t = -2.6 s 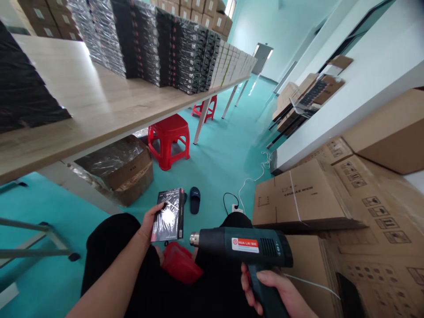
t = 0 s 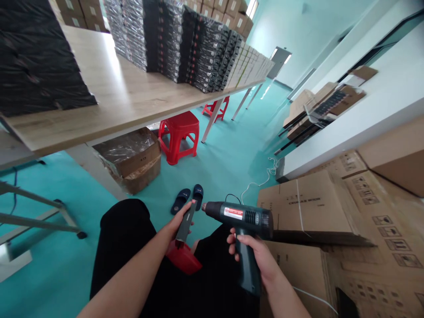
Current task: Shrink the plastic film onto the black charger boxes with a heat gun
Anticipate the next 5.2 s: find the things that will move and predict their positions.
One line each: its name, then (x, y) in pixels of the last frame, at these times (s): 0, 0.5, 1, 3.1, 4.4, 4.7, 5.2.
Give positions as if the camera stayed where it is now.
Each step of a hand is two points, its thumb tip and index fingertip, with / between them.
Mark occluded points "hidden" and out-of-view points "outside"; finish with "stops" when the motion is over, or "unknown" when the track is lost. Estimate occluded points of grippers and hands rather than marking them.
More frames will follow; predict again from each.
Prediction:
dark green heat gun: (242, 218) (239, 222) (237, 218) (247, 214) (248, 231) (249, 232) (239, 239)
black film-wrapped charger box: (185, 223) (187, 215) (186, 209) (193, 224) (190, 214) (189, 210) (180, 204)
left hand: (190, 206)/(195, 214) (184, 199)/(193, 200) (181, 199)/(192, 201) (190, 206)/(197, 212) (185, 202)/(193, 205) (181, 200)/(191, 202) (173, 195)/(183, 198)
right hand: (239, 235)/(233, 231) (237, 242)/(229, 236) (235, 242)/(227, 236) (240, 236)/(232, 230) (246, 258)/(238, 252) (245, 259)/(237, 252) (240, 262)/(231, 254)

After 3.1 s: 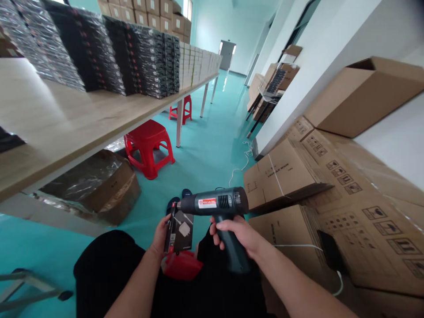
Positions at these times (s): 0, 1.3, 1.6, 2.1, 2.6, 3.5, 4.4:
dark green heat gun: (220, 203) (227, 217) (228, 218) (221, 228) (223, 216) (228, 216) (235, 225)
black film-wrapped charger box: (180, 231) (176, 223) (173, 220) (163, 218) (167, 219) stops
left hand: (173, 215)/(182, 219) (167, 214)/(176, 214) (162, 213)/(173, 212) (153, 211)/(165, 210) (154, 212)/(167, 213) (156, 212)/(166, 214) (161, 222)/(164, 213)
right hand: (217, 225)/(211, 223) (230, 243)/(224, 240) (229, 243)/(223, 241) (225, 248)/(217, 245) (218, 240)/(212, 237) (230, 232)/(223, 231) (238, 246)/(230, 245)

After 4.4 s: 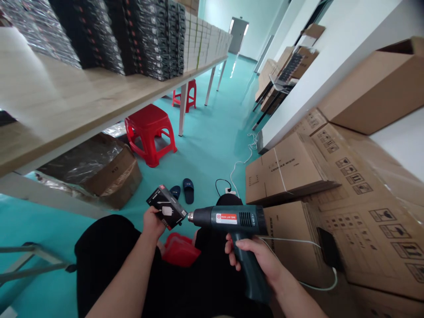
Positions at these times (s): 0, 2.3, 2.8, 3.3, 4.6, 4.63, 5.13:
dark green heat gun: (236, 219) (219, 231) (220, 200) (227, 230) (229, 208) (229, 208) (212, 213)
black film-wrapped charger box: (166, 208) (171, 217) (169, 216) (167, 215) (166, 220) stops
right hand: (237, 241)/(229, 239) (224, 259)/(217, 253) (219, 221)/(213, 218) (228, 258)/(221, 253) (231, 224)/(222, 222) (230, 223)/(222, 221) (217, 234)/(208, 231)

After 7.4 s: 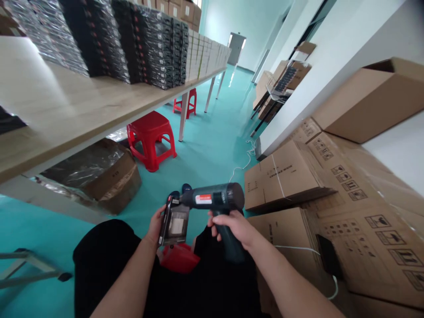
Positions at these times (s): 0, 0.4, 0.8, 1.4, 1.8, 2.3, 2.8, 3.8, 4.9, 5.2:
dark green heat gun: (215, 199) (219, 223) (219, 194) (220, 226) (209, 228) (215, 214) (210, 215) (229, 212) (229, 227) (232, 227)
black film-wrapped charger box: (175, 221) (174, 219) (172, 219) (168, 213) (164, 210) (158, 213) (158, 215) (166, 209) (166, 215) (168, 216)
left hand: (169, 208)/(177, 209) (165, 206)/(174, 205) (162, 208)/(165, 203) (157, 202)/(169, 199) (155, 203)/(165, 198) (147, 208)/(162, 206) (148, 209)/(161, 208) (156, 210)/(161, 203) (157, 214)/(160, 209) (159, 213)/(163, 210)
right hand: (216, 221)/(212, 218) (228, 242)/(221, 239) (218, 214)/(213, 211) (222, 246)/(215, 243) (214, 249)/(206, 245) (214, 235)/(207, 232) (206, 235)/(201, 232) (228, 231)/(220, 227) (228, 254)/(221, 247) (230, 254)/(222, 247)

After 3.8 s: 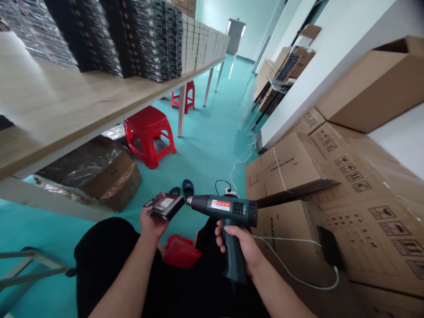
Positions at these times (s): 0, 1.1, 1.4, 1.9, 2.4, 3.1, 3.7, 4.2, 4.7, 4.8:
dark green heat gun: (229, 208) (229, 223) (231, 223) (232, 215) (228, 206) (236, 213) (229, 214) (215, 228) (234, 218) (238, 216)
black film-wrapped charger box: (165, 206) (165, 212) (168, 213) (174, 225) (174, 218) (175, 209) (175, 210) (169, 211) (163, 211) (168, 214)
left hand: (155, 207)/(159, 200) (156, 211)/(159, 206) (158, 210)/(162, 207) (170, 215)/(173, 213) unknown
right hand: (227, 227)/(220, 224) (228, 251)/(220, 244) (229, 250)/(222, 244) (232, 238)/(223, 232) (228, 227)/(220, 223) (236, 234)/(229, 229) (229, 236)/(222, 232) (225, 257)/(214, 250) (237, 241)/(228, 237) (240, 235)/(231, 233)

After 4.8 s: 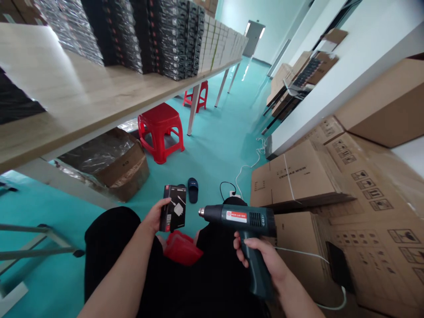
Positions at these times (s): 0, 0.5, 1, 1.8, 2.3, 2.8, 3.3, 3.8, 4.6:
dark green heat gun: (244, 219) (250, 212) (245, 210) (225, 208) (221, 208) (223, 212) (223, 208) (225, 211) (225, 208)
black film-wrapped charger box: (174, 208) (185, 205) (186, 206) (183, 208) (177, 208) (181, 209) (185, 208) (181, 207) (182, 206)
left hand: (170, 198)/(179, 201) (185, 210)/(184, 200) (183, 209)/(183, 202) (179, 214)/(187, 206) (178, 214)/(185, 204) (177, 214)/(185, 204) (176, 214)/(184, 204) stops
right hand: (246, 238)/(237, 235) (251, 230)/(241, 226) (246, 229)/(237, 226) (222, 230)/(217, 226) (222, 230)/(215, 225) (218, 234)/(213, 231) (218, 231)/(214, 227) (225, 230)/(221, 227) (223, 227)/(219, 224)

